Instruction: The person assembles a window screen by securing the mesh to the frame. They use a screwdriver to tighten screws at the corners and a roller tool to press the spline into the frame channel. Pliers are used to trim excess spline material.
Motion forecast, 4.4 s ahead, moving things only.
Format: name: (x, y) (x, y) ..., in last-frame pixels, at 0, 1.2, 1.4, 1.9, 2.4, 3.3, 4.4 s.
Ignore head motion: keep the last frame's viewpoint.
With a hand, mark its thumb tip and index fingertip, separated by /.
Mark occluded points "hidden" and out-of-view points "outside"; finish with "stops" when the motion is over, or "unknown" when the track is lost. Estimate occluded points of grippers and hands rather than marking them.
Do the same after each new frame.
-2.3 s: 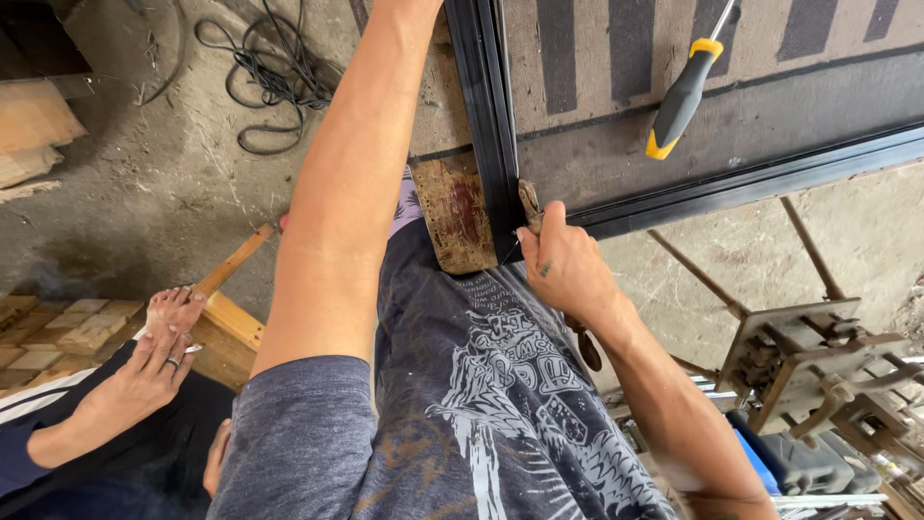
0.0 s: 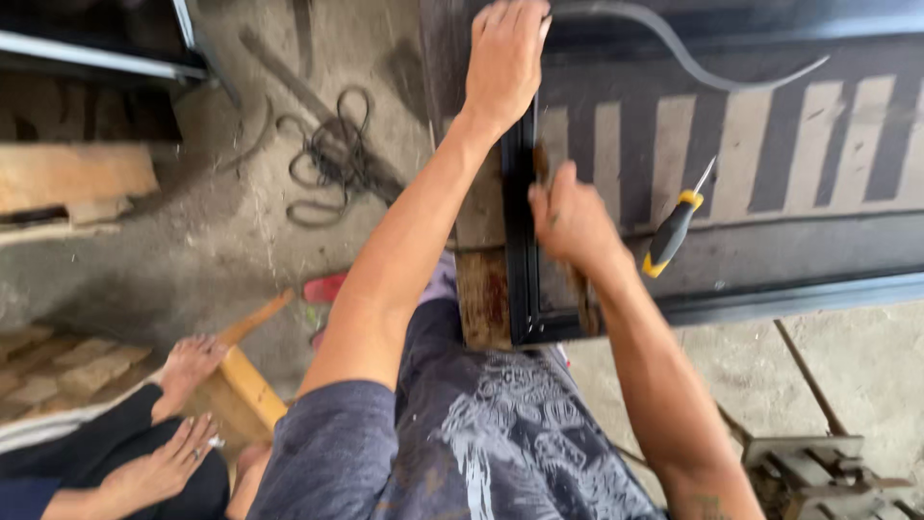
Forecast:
wooden-handled spline roller: (566, 243) (561, 215) (567, 216) (568, 199) (579, 188) (634, 264) (634, 264)
yellow and black screwdriver: (676, 225) (676, 225) (676, 225) (676, 225) (676, 225) (700, 226) (591, 118)
gray rubber spline piece: (686, 61) (654, 98) (652, 100) outside outside outside outside
left hand: (534, 9)/(533, 1) (533, 6)/outside (540, 0)/outside (532, 6)/outside (527, 8)/outside (560, 21)/(550, 16) (560, 1)/(545, 13)
right hand: (531, 184)/(551, 192) (532, 139)/(555, 132) (523, 140)/(545, 136) (529, 129)/(555, 132) (544, 117)/(566, 126) (674, 220)/(728, 209) (578, 131)/(592, 80)

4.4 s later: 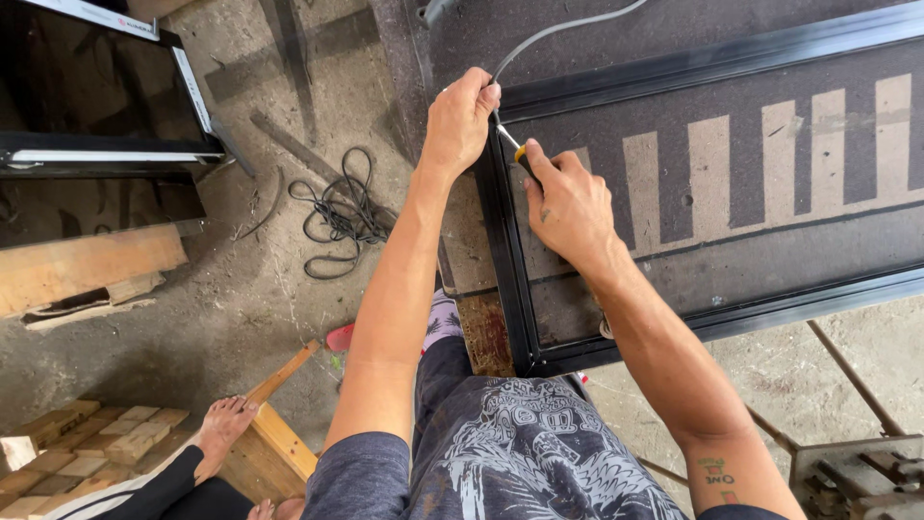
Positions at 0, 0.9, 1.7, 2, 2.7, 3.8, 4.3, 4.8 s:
wooden-handled spline roller: (592, 292) (592, 292) (592, 292) (592, 292) (592, 292) (592, 292) (629, 227) (699, 163)
yellow and black screwdriver: (531, 165) (529, 148) (496, 144) (500, 155) (509, 184) (621, 140) (660, 271) (717, 195)
gray rubber spline piece: (556, 27) (542, 29) (524, 45) (267, 127) (420, 141) (428, 151) outside outside
left hand: (496, 85)/(488, 95) (492, 82)/(486, 94) (468, 129)/(467, 133) (305, 129)/(333, 126) (502, 170)/(510, 168) (469, 165)/(482, 158) (457, 5)/(457, 29) unknown
right hand: (529, 178)/(532, 137) (532, 173)/(528, 133) (525, 186)/(531, 164) (528, 175)/(536, 154) (533, 199)/(524, 165) (668, 121)/(682, 94) (620, 266)/(647, 252) (628, 207)/(635, 205)

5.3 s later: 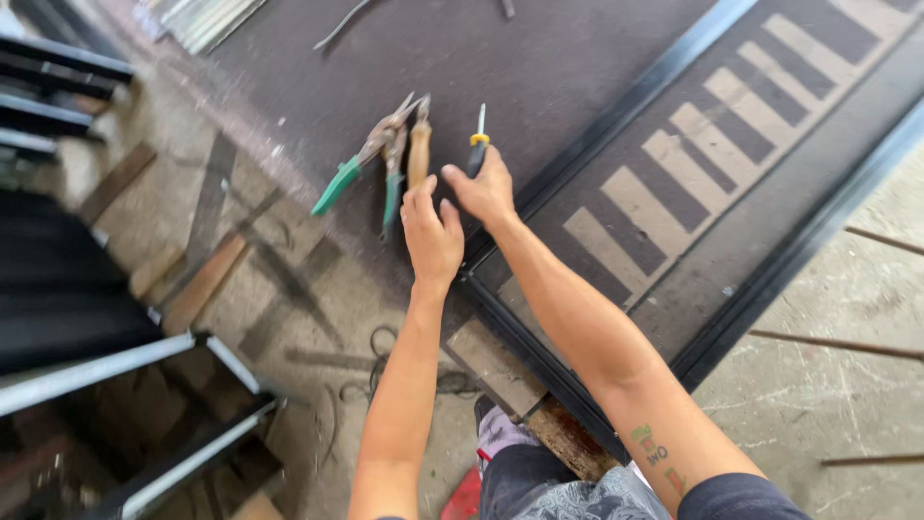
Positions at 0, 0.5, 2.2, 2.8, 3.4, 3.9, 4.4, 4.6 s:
black window screen frame: (700, 195) (665, 205) (425, 406) (463, 346) (510, 384) stops
wooden-handled spline roller: (419, 152) (119, 459) stops
yellow and black screwdriver: (476, 152) (260, 261) stops
green-handled snips: (375, 156) (375, 156) (375, 156) (375, 156) (375, 156) (167, 300) (253, 219) (461, 206)
gray rubber spline strip: hidden hidden outside outside (457, 489) (471, 469) (477, 418) (479, 398)
left hand: (437, 192)/(425, 168) (501, 188)/(487, 195) outside (488, 488)/(496, 464) outside outside/(438, 510) (439, 467)/(448, 438) (445, 373)/(455, 370)
right hand: (444, 169)/(465, 168) (679, 320)/(726, 327) unknown

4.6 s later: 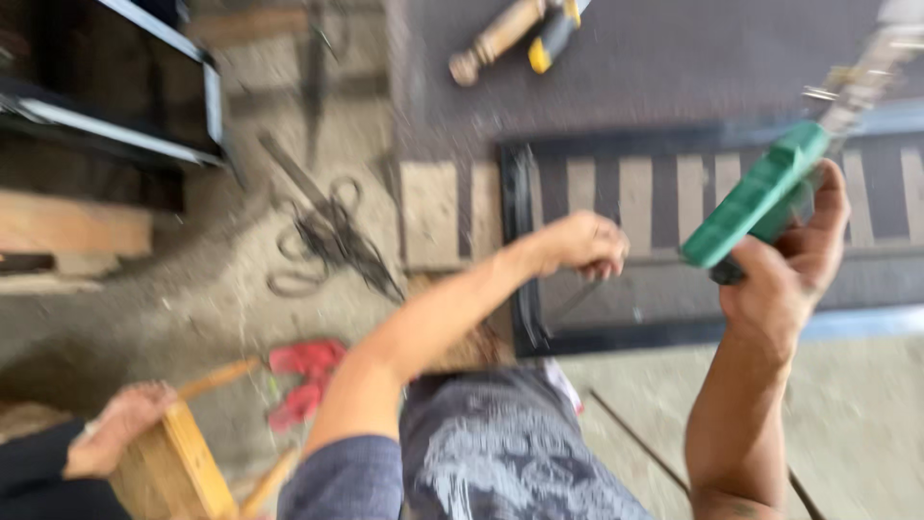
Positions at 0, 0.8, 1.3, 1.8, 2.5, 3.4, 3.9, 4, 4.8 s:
green-handled snips: (801, 152) (675, 488) (593, 433) (622, 436) (599, 411) (583, 409) (583, 406) (584, 409) (616, 340)
gray rubber spline strip: (580, 298) (529, 294) stops
thin strip of mesh: hidden hidden hidden hidden (508, 315) (518, 299) (537, 299) (539, 300) (548, 275)
left hand: (620, 251)/(621, 258) (599, 460)/(600, 435) (523, 388)/(511, 399) (508, 366)/(502, 370) (516, 369)/(510, 375) (530, 371)/(526, 379) (532, 368)/(531, 379) stops
right hand: (743, 238)/(802, 186) outside/(585, 433) (643, 474)/(591, 445) (656, 433)/(600, 455) (632, 426)/(579, 442) (627, 460)/(562, 448) (615, 476)/(553, 449) (609, 477)/(549, 446) (614, 388)/(562, 381)

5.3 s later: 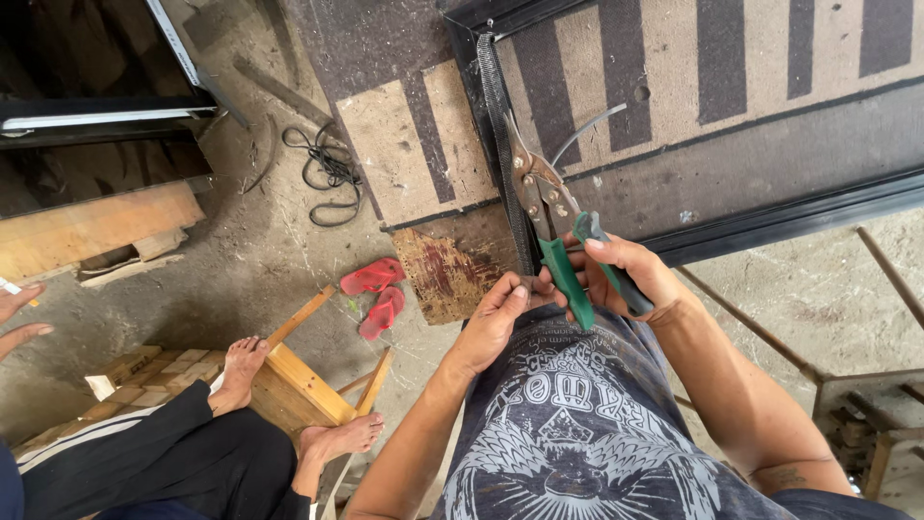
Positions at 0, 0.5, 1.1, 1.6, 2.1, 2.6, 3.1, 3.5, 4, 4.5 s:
green-handled snips: (552, 217) (543, 176) (537, 163) (545, 155) (539, 159) (500, 126) (489, 131) (511, 122) (482, 177) (441, 149)
thin strip of mesh: (501, 144) (500, 143) (499, 158) (502, 160) (482, 140) (466, 138) (457, 141) hidden hidden hidden
left hand: (524, 283)/(536, 291) (515, 283)/(536, 286) (518, 286)/(530, 295) (503, 295)/(511, 306) (440, 278)/(454, 288) (407, 260)/(428, 270) (408, 253)/(427, 267) (392, 275)/(408, 282) (385, 220)/(390, 228) (370, 232)/(339, 235)
right hand: (594, 243)/(562, 245) (589, 202)/(557, 207) (582, 182)/(552, 191) (593, 192)/(550, 188) (565, 188)/(527, 181) (531, 186)/(455, 161) (510, 189)/(445, 152) (506, 173)/(475, 147) (504, 227)/(473, 192) (514, 260)/(517, 194)

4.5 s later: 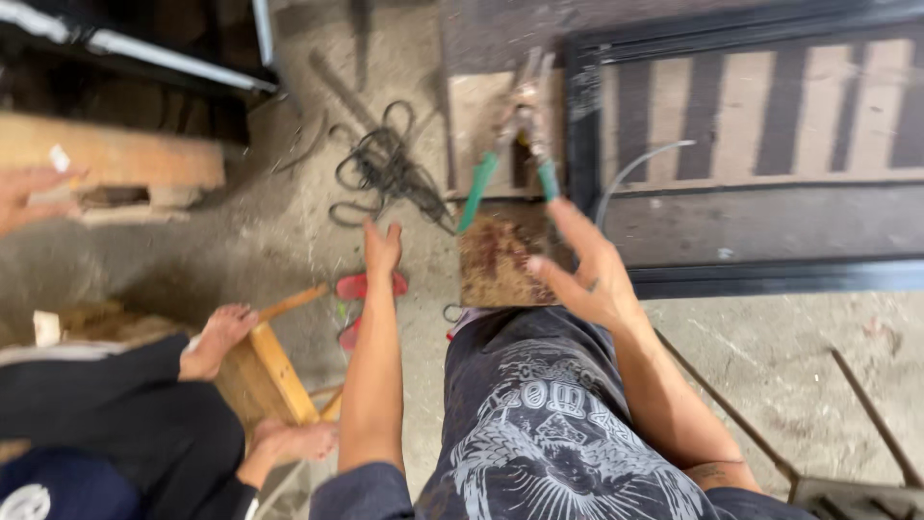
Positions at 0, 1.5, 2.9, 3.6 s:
wooden-handled spline roller: hidden (826, 67) (753, 104) (731, 86)
green-handled snips: (517, 142) outside stops
left hand: (394, 214)/(362, 208) outside (604, 221)/(696, 214) (601, 217)/(681, 223)
right hand: (544, 256)/(564, 202) (721, 214)/(740, 213) (618, 255)/(639, 233) (615, 241)/(639, 223)

